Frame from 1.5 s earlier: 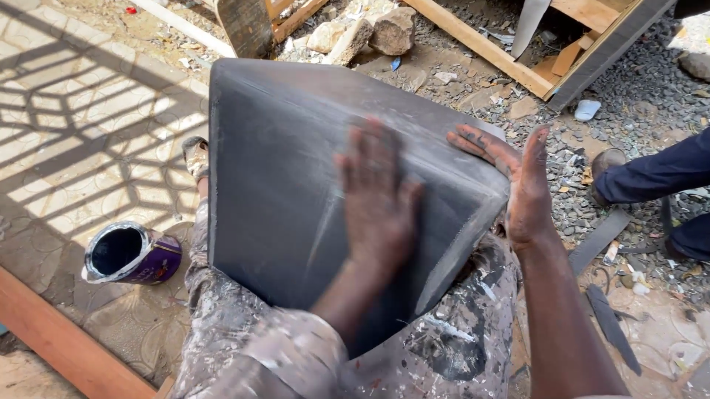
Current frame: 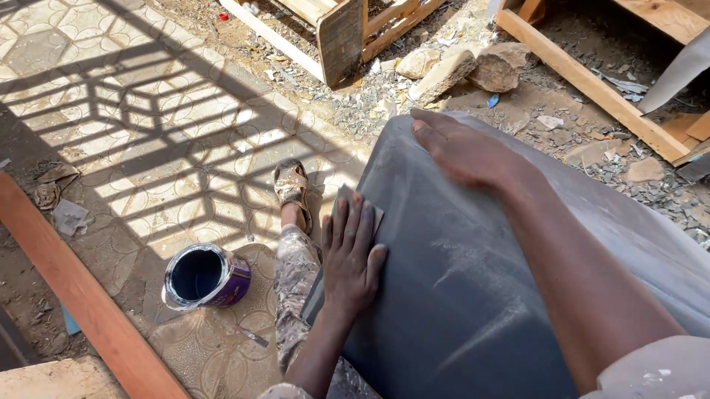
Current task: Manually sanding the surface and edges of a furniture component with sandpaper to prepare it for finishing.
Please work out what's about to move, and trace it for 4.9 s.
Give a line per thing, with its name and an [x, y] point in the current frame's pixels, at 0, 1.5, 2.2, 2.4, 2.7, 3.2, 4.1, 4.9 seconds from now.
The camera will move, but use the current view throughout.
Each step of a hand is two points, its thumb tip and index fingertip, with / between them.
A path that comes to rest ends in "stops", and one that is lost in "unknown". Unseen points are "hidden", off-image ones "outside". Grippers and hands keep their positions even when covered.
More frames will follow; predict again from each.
dark gray furniture box: [488, 260] [499, 277] [506, 277] [508, 279] [511, 268] [466, 284] [496, 323] [521, 314]
folded gray sandpaper: [357, 213] [336, 248] [350, 168] [379, 109] [362, 146] [336, 193] [698, 314] [574, 388]
left hand: [385, 246]/[372, 205] [344, 251]/[320, 219] [360, 167]/[344, 132] [390, 110]/[369, 70] [373, 142]/[351, 106] [386, 182]/[371, 146] outside outside/[581, 363]
right hand: [420, 121]/[416, 112] [386, 122]/[410, 107] [425, 125]/[438, 94] [425, 125]/[443, 90] [417, 127]/[434, 89] [517, 219]/[537, 182] outside outside

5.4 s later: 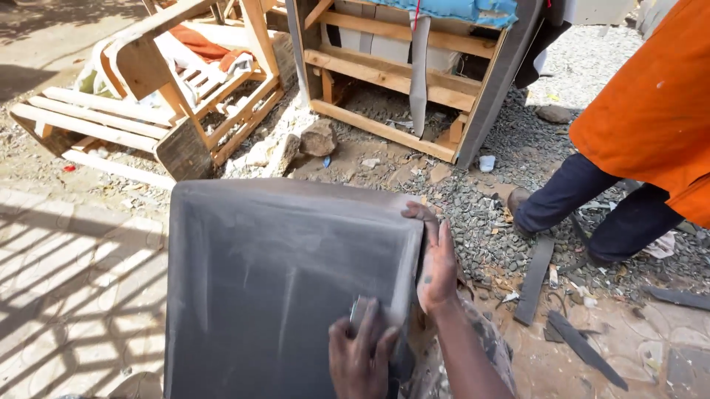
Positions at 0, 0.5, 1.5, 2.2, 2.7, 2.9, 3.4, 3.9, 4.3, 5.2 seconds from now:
dark gray furniture box: [288, 290] [289, 284] [293, 280] [304, 274] [284, 291] [292, 292] [291, 288] [291, 289] [290, 278] [295, 270]
folded gray sandpaper: [372, 321] [382, 301] [388, 261] [393, 247] [375, 231] [377, 359] [377, 363] [376, 302] [375, 282] [379, 273]
left hand: [401, 336]/[379, 307] [402, 315]/[383, 285] [409, 279]/[395, 249] [414, 265]/[398, 235] [393, 239]/[376, 214] [387, 378]/[381, 350] [391, 380]/[378, 352] [393, 310]/[371, 280] [392, 283]/[366, 259] [399, 280]/[367, 256]
right hand: [449, 220]/[401, 208] [458, 216]/[401, 205] [470, 219]/[409, 190] [459, 220]/[405, 204] [415, 218]/[399, 206] [431, 221]/[410, 208] [428, 220]/[411, 206] [425, 271]/[405, 263] [422, 257]/[401, 250] [417, 249]/[398, 248]

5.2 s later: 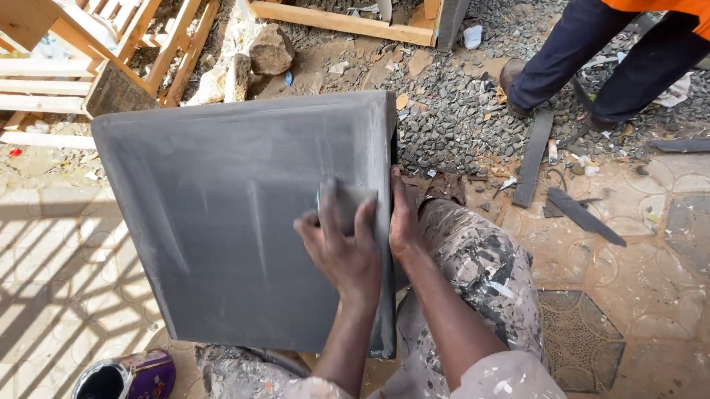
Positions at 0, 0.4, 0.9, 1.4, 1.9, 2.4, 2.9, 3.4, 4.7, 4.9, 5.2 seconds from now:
dark gray furniture box: [257, 222] [251, 235] [253, 239] [255, 231] [255, 213] [247, 217] [255, 212] [254, 216] [259, 233] [269, 251] [262, 248]
folded gray sandpaper: [348, 207] [337, 191] [347, 234] [352, 229] [352, 294] [371, 310] [395, 310] [380, 278] [312, 323] [293, 271] [281, 130]
left hand: [373, 210]/[331, 191] [366, 188]/[330, 169] [376, 232]/[347, 212] [375, 229]/[351, 206] [376, 302]/[362, 280] [386, 323]/[378, 300] [405, 315]/[403, 296] [392, 302]/[384, 276] [325, 336]/[314, 314] [304, 274]/[278, 250] [309, 142]/[263, 108]
right hand: [390, 170]/[372, 172] [390, 181]/[373, 184] [392, 193]/[381, 188] [395, 186]/[378, 179] [394, 173]/[375, 170] [400, 191]/[388, 185] [407, 196]/[394, 190] [404, 197]/[384, 197] [396, 211]/[384, 212] [400, 230]/[387, 225] [400, 253]/[389, 243]

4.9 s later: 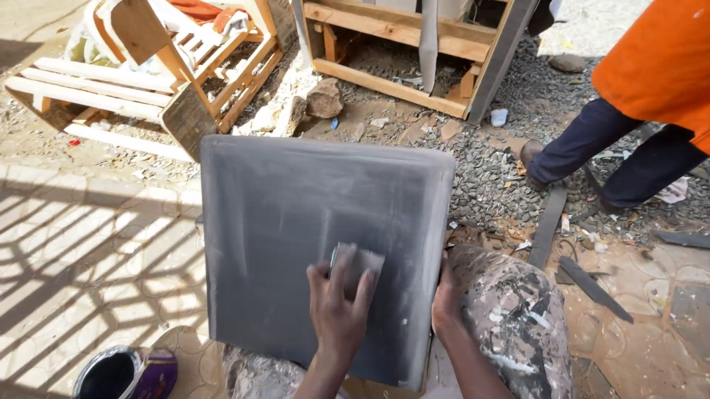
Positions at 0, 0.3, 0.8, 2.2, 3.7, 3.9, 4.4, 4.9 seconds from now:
dark gray furniture box: [322, 255] [316, 251] [331, 198] [348, 158] [363, 154] [362, 157] [362, 163] [358, 165]
folded gray sandpaper: [358, 268] [374, 149] [365, 234] [366, 243] [388, 239] [376, 264] [387, 252] [373, 268]
left hand: [367, 273]/[350, 248] [395, 163]/[365, 130] [385, 251]/[372, 222] [388, 258]/[373, 234] [390, 291]/[406, 242] [374, 314]/[395, 258] [393, 297]/[402, 248] [376, 317]/[389, 265]
right hand: [446, 256]/[430, 251] [445, 275]/[429, 268] [416, 241]/[425, 247] [408, 201]/[417, 222] [424, 216]/[415, 216] [414, 211]/[412, 214] [418, 225]/[409, 220] [413, 227]/[403, 223]

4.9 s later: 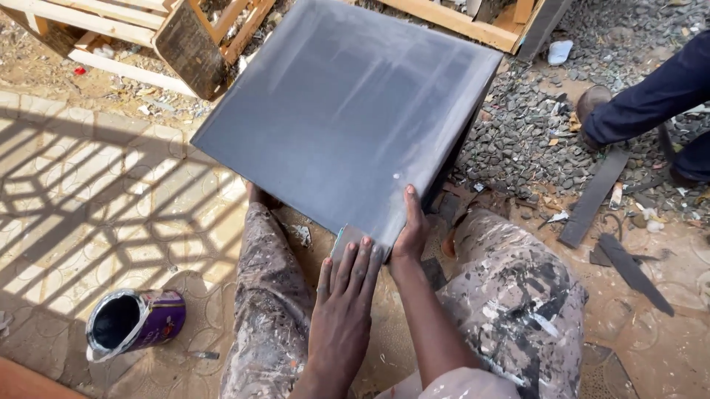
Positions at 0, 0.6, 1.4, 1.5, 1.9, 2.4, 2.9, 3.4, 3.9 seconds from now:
dark gray furniture box: [353, 120] [336, 119] [346, 121] [346, 132] [344, 124] [342, 123] [347, 127] [343, 123] [356, 120]
folded gray sandpaper: [357, 246] [356, 227] [327, 234] [310, 233] [348, 250] [338, 237] [309, 221] [372, 242] [372, 266]
left hand: [358, 299]/[374, 245] [364, 280]/[384, 225] [327, 275]/[333, 234] [320, 273]/[322, 228] [343, 281]/[368, 244] [339, 266]/[357, 230] [315, 247]/[326, 205] [412, 286]/[410, 240] [411, 301]/[400, 248]
right hand: [412, 198]/[404, 190] [407, 203]/[397, 194] [380, 208]/[417, 224] [394, 211]/[410, 219] [408, 207]/[404, 215] [416, 212]/[419, 210] [422, 212]/[421, 208] [433, 200]/[422, 195] [430, 192]/[417, 185]

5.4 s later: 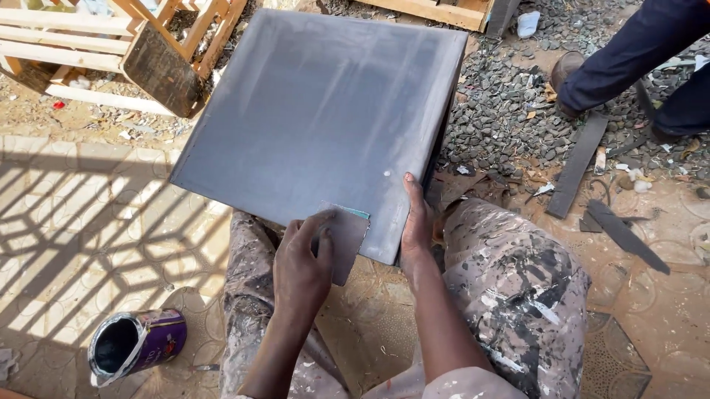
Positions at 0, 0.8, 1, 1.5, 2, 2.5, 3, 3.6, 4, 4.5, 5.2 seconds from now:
folded gray sandpaper: [344, 242] [402, 150] [368, 237] [370, 226] [386, 206] [399, 164] [328, 267] [352, 262] [373, 255] [361, 260] [367, 258]
left hand: [327, 233]/[329, 216] [419, 164]/[400, 146] [385, 242]/[373, 225] [391, 230]/[378, 214] [405, 211]/[388, 196] [416, 183]/[403, 167] [359, 280]/[323, 242] [376, 288]/[368, 244] [384, 285]/[377, 240] [382, 288]/[367, 245] [381, 290]/[375, 247]
right hand: [408, 174]/[408, 179] [429, 161]/[402, 169] [423, 175]/[405, 177] [417, 177]/[409, 177] [421, 171]/[418, 175] [426, 192]/[413, 185] [394, 218]/[415, 218] [404, 213]/[407, 201] [415, 208]/[409, 195] [412, 205]/[403, 196] [422, 204]/[402, 192]

